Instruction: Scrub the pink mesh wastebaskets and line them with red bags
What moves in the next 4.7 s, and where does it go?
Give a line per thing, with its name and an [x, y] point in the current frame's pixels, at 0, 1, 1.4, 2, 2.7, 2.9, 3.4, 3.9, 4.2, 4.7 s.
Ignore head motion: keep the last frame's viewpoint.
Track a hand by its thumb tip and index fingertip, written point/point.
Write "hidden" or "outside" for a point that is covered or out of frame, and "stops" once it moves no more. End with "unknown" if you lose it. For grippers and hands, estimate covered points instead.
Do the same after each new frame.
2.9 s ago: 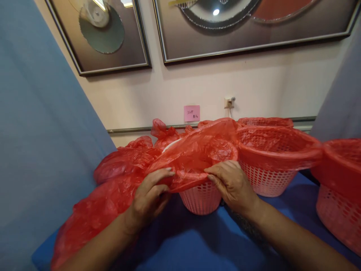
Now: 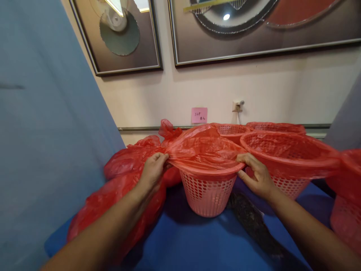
pink mesh wastebasket: [208, 188] [203, 187] [208, 191] [206, 192] [203, 190] [206, 193] [207, 198] [207, 203] [208, 210] [207, 206]
red plastic liner bag: [204, 151] [210, 153] [206, 159] [205, 158] [208, 157] [209, 160] [206, 165] [205, 169] [205, 167] [209, 169]
left hand: [172, 155]/[168, 160] [185, 148]/[181, 139] [166, 163]/[166, 160] [173, 172]/[173, 169] [172, 163]/[166, 150] [169, 160]/[168, 150] [170, 162]/[168, 157] unknown
right hand: [239, 170]/[237, 163] [202, 179]/[202, 173] [221, 183]/[220, 172] [223, 186]/[217, 184] [206, 184]/[199, 173] [220, 189]/[211, 181] [244, 188]/[236, 183] [245, 188]/[239, 181] [227, 211]/[222, 175] [222, 206]/[230, 192]

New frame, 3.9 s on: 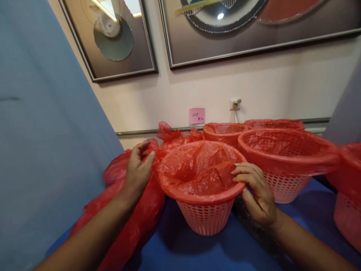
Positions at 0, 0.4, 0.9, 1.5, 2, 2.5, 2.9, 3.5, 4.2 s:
pink mesh wastebasket: [205, 206] [206, 213] [205, 209] [206, 206] [207, 197] [203, 200] [205, 196] [205, 196] [210, 189]
red plastic liner bag: [202, 171] [200, 170] [206, 171] [204, 176] [209, 163] [204, 166] [205, 165] [205, 165] [208, 156]
right hand: [243, 189]/[235, 182] [223, 215]/[217, 177] [218, 210]/[227, 195] [218, 201]/[228, 194] [215, 195]/[225, 191] [214, 193]/[211, 181] [226, 209]/[233, 200] [230, 216]/[226, 200] [233, 207]/[228, 197]

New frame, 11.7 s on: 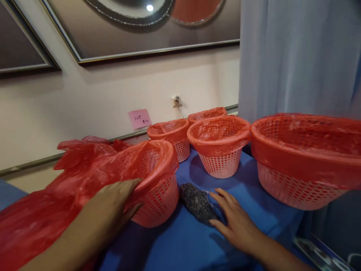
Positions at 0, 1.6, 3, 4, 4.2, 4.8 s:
pink mesh wastebasket: [151, 194] [165, 187] [158, 192] stops
red plastic liner bag: [134, 169] [147, 164] [144, 168] stops
dark gray scrubbing cloth: [198, 203] [180, 245] [187, 226] stops
left hand: [141, 199]/[138, 195] [154, 207]/[152, 190] [157, 233]/[164, 223] [106, 170]/[61, 154] [111, 174]/[73, 156] [119, 176]/[79, 160]
right hand: [215, 219]/[210, 194] [197, 257]/[190, 236] [217, 200]/[216, 189] [187, 143]/[197, 113] [187, 147]/[196, 116] [188, 151]/[195, 120]

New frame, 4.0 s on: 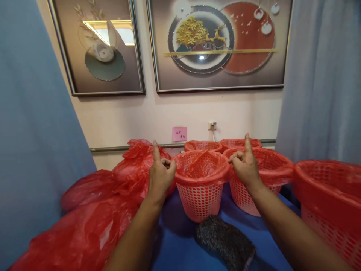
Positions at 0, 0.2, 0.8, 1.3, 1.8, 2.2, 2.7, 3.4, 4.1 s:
pink mesh wastebasket: [200, 194] [200, 194] [200, 194] [200, 194] [200, 194] [200, 194] [200, 194] [185, 197] [181, 199]
red plastic liner bag: [200, 167] [200, 167] [200, 167] [200, 167] [200, 167] [198, 165] [194, 164] [181, 166] [175, 166]
red plastic liner bag: [264, 164] [264, 164] [264, 164] [264, 164] [264, 164] [264, 164] [264, 164] [264, 164] [256, 161]
left hand: [173, 162]/[155, 143] [176, 165]/[159, 147] [179, 169]/[160, 150] [193, 222]/[194, 206] [193, 197]/[180, 181] [199, 184]/[201, 183] [191, 177]/[192, 177] [173, 174]/[175, 174] [172, 174]/[174, 175]
right hand: [234, 159]/[246, 136] [233, 162]/[245, 139] [233, 165]/[243, 141] [208, 233]/[200, 210] [203, 237]/[192, 231] [204, 236]/[193, 233] [215, 226]/[204, 216] [209, 184]/[205, 170] [216, 163]/[216, 162]

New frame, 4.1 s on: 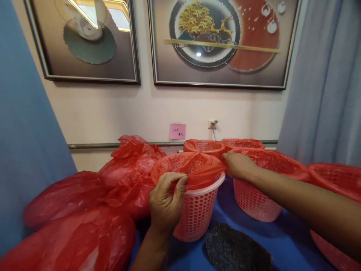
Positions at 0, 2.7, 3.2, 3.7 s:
red plastic liner bag: [190, 169] [188, 175] [188, 177] [191, 178]
pink mesh wastebasket: [259, 196] [257, 189] [248, 194] [247, 187]
red plastic liner bag: [266, 163] [258, 163] [249, 165] [247, 149]
left hand: [183, 180]/[186, 180] [175, 173]/[167, 168] [174, 174]/[167, 171] [175, 176]/[171, 168]
right hand: [226, 165]/[225, 163] [255, 171]/[255, 173] [245, 166]/[250, 171] [254, 124]/[252, 127]

